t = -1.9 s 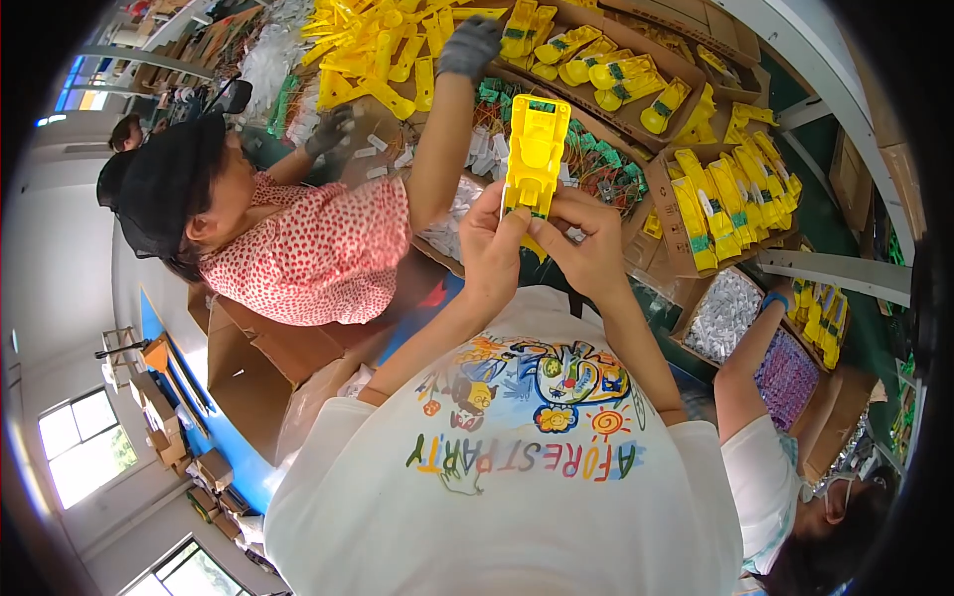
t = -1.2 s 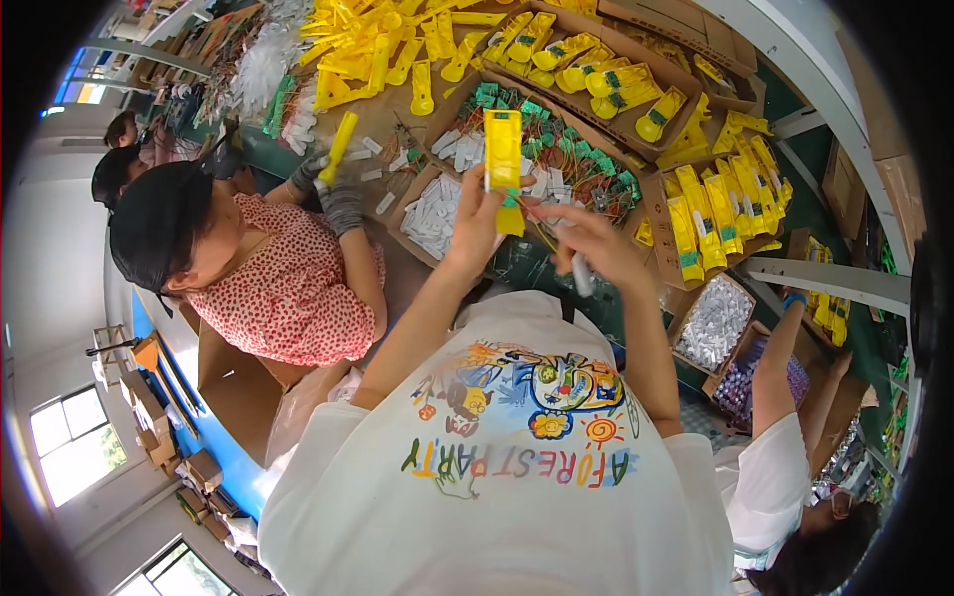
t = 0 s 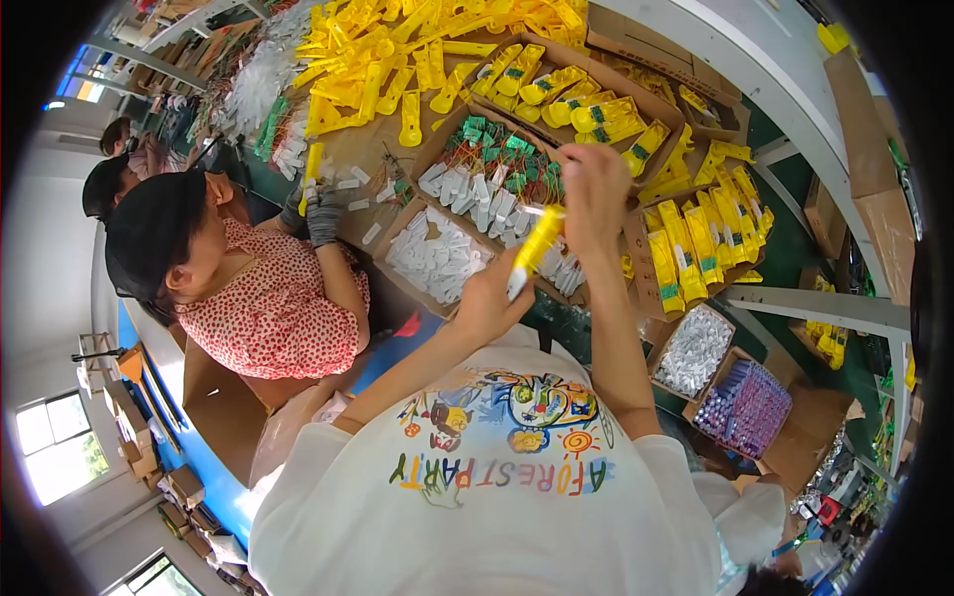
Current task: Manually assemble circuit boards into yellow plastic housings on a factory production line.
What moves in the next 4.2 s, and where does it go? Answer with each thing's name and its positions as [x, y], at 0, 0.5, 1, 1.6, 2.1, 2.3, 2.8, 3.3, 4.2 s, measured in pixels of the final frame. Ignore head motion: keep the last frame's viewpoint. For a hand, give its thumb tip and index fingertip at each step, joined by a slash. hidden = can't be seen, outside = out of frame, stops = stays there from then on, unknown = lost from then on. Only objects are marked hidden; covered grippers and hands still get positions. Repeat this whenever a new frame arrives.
yellow plastic housing: [535, 249] [563, 209] [636, 132] stops
yellow plastic housing: hidden hidden [414, 101] [429, 258] [479, 266] [481, 264] [437, 244] [451, 244] [458, 239]
green circuit board with wires: hidden hidden hidden hidden hidden hidden hidden [516, 149] [543, 163]
small white plastic piece: hidden hidden hidden hidden [481, 280] [484, 277] [429, 253] [439, 259] [450, 253]
left hand: [529, 285]/[522, 249] [550, 244]/[548, 224] [429, 119]/[409, 114] [420, 253]/[444, 252] [461, 256]/[492, 277] [466, 252]/[494, 283] [422, 240]/[453, 235] [433, 242]/[464, 240] [444, 237]/[471, 240]
right hand: [567, 172]/[543, 177] [589, 144]/[561, 164] [584, 139]/[585, 132] [470, 237]/[462, 229] [501, 291]/[484, 282] [506, 291]/[487, 282] [530, 201]/[523, 191] [512, 153]/[526, 157] [541, 173]/[541, 174]

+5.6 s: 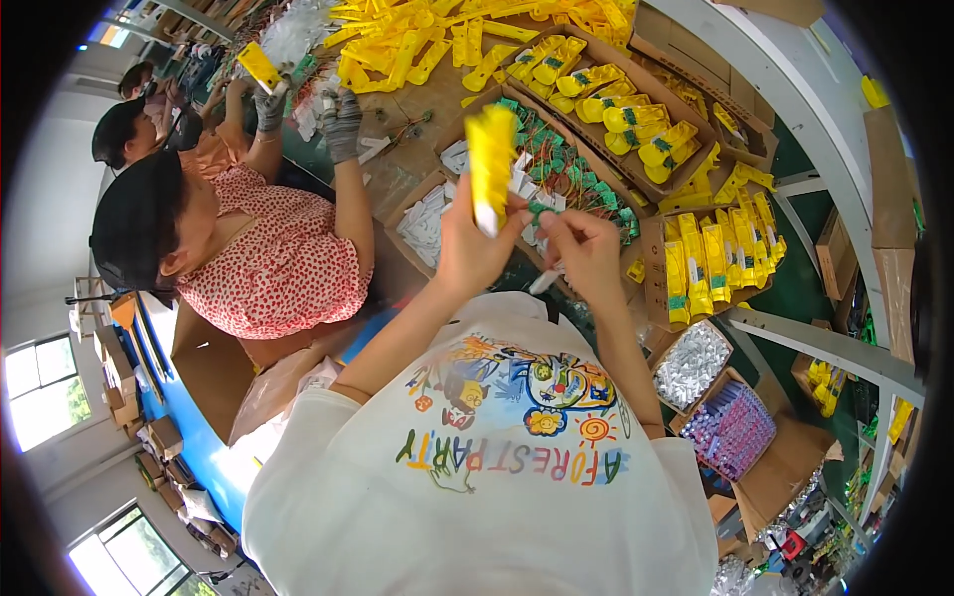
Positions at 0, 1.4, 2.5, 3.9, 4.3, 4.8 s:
yellow plastic housing: [489, 167] [537, 188] [494, 186] [622, 120] [667, 144] [667, 144]
yellow plastic housing: hidden hidden hidden hidden [472, 63] [420, 103]
green circuit board with wires: [537, 213] [519, 233] [493, 220] [611, 133] [663, 145] [663, 145]
small white plastic piece: [486, 218] [509, 211] hidden hidden hidden hidden
left hand: [523, 211]/[504, 185] [504, 217]/[516, 185] [492, 208]/[500, 188] [505, 104]/[507, 108] [501, 86]/[484, 83] [440, 115]/[434, 116]
right hand: [542, 220]/[543, 239] [528, 233]/[534, 250] [599, 241]/[572, 214] [646, 100]/[639, 108] [536, 168]/[532, 162] [459, 224]/[461, 221]

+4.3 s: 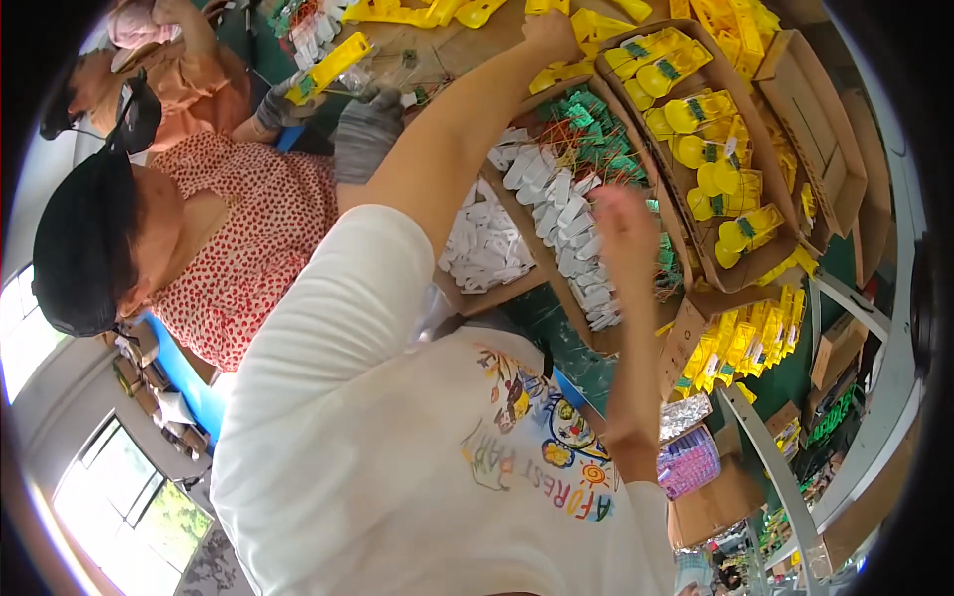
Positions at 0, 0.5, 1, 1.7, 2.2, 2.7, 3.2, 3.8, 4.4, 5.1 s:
yellow plastic housing: [547, 9] [478, 70] [532, 262] [537, 255] [518, 254] [579, 249] [584, 283] [557, 282] [594, 288] [591, 287]
green circuit board with wires: hidden hidden hidden hidden hidden [601, 316] [582, 333] [599, 327] [555, 335] [556, 333]
small white plastic piece: hidden [475, 214] [539, 310] [532, 284] [500, 289] [551, 310] [539, 357] [547, 352] [554, 347] [545, 346]
left hand: [577, 50]/[555, 38] [503, 105]/[492, 97] [520, 282]/[539, 292] [523, 290]/[545, 285] [505, 275]/[536, 273] [596, 350]/[597, 304] [575, 378]/[578, 345] [566, 343]/[572, 321] [555, 347]/[599, 316] [551, 358]/[577, 320]
right hand: [603, 207]/[601, 195] [486, 219]/[489, 215] [537, 320]/[540, 308] [532, 300]/[538, 304] [640, 186]/[650, 189] [597, 379]/[606, 368] [590, 366]/[579, 351] [611, 370]/[600, 367] [569, 395]/[579, 399] [570, 375]/[569, 383]

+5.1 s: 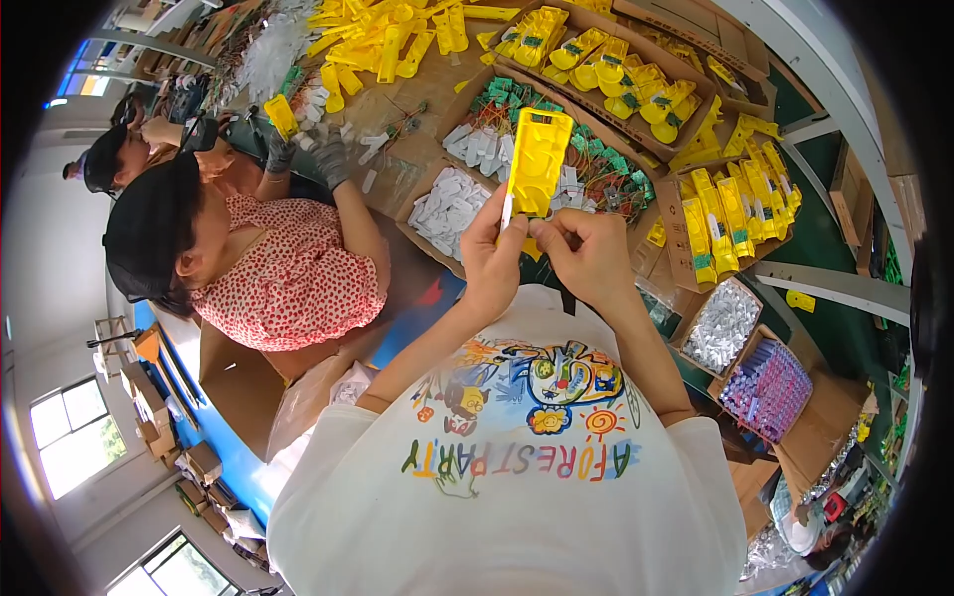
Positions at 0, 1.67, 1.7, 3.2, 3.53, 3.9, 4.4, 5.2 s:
yellow plastic housing: [535, 173] [495, 161] [497, 161] [663, 102] [648, 94] stops
yellow plastic housing: hidden hidden hidden hidden [419, 55] [403, 187] [483, 189] [523, 203]
green circuit board with wires: [529, 225] [501, 198] [503, 199] [659, 107] [645, 99] stops
small white plastic piece: [507, 212] [486, 198] [488, 199] hidden hidden hidden hidden hidden
left hand: [514, 216]/[522, 182] [514, 201]/[506, 172] [512, 201]/[504, 171] [421, 60]/[416, 58] [447, 62]/[442, 68] [390, 175]/[416, 178] [488, 207]/[493, 204] [507, 205]/[538, 216]
right hand: [538, 224]/[548, 242] [597, 222]/[575, 207] [623, 207]/[588, 193] [676, 78]/[690, 87] [492, 201]/[490, 194] [463, 201]/[462, 202] [513, 243]/[520, 233] [522, 218]/[534, 231]

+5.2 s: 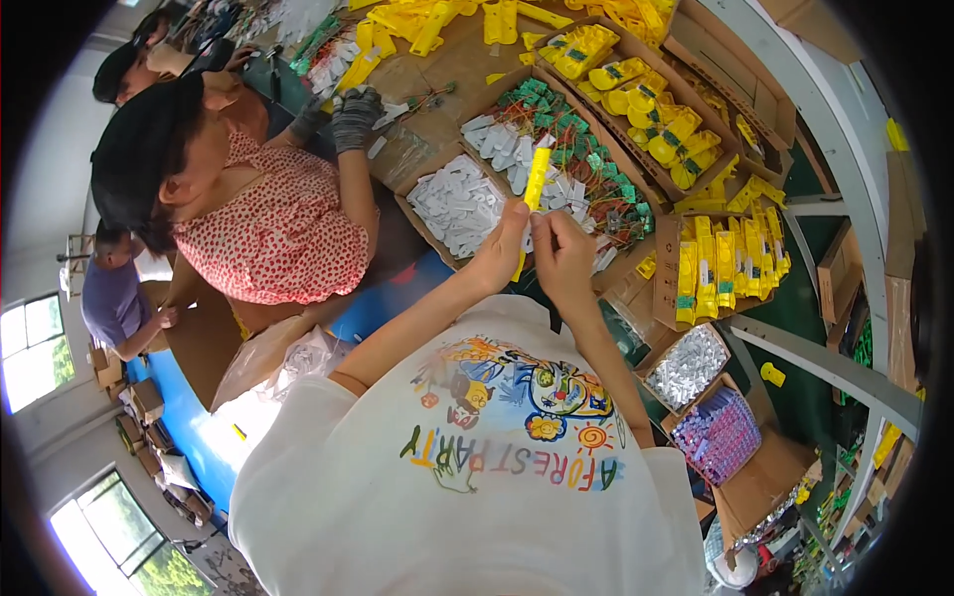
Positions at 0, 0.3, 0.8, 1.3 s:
yellow plastic housing: [531, 206] [516, 203] [514, 193] [557, 163]
green circuit board with wires: hidden hidden [631, 211] [595, 241]
small white plastic piece: [528, 235] [510, 220] [505, 210] [529, 214]
left hand: [516, 204]/[541, 222] [500, 198]/[536, 210] [530, 209]/[533, 203] [581, 235]/[571, 185]
right hand: [529, 220]/[536, 236] [585, 194]/[588, 205] [626, 219]/[633, 212] [614, 253]/[605, 230]

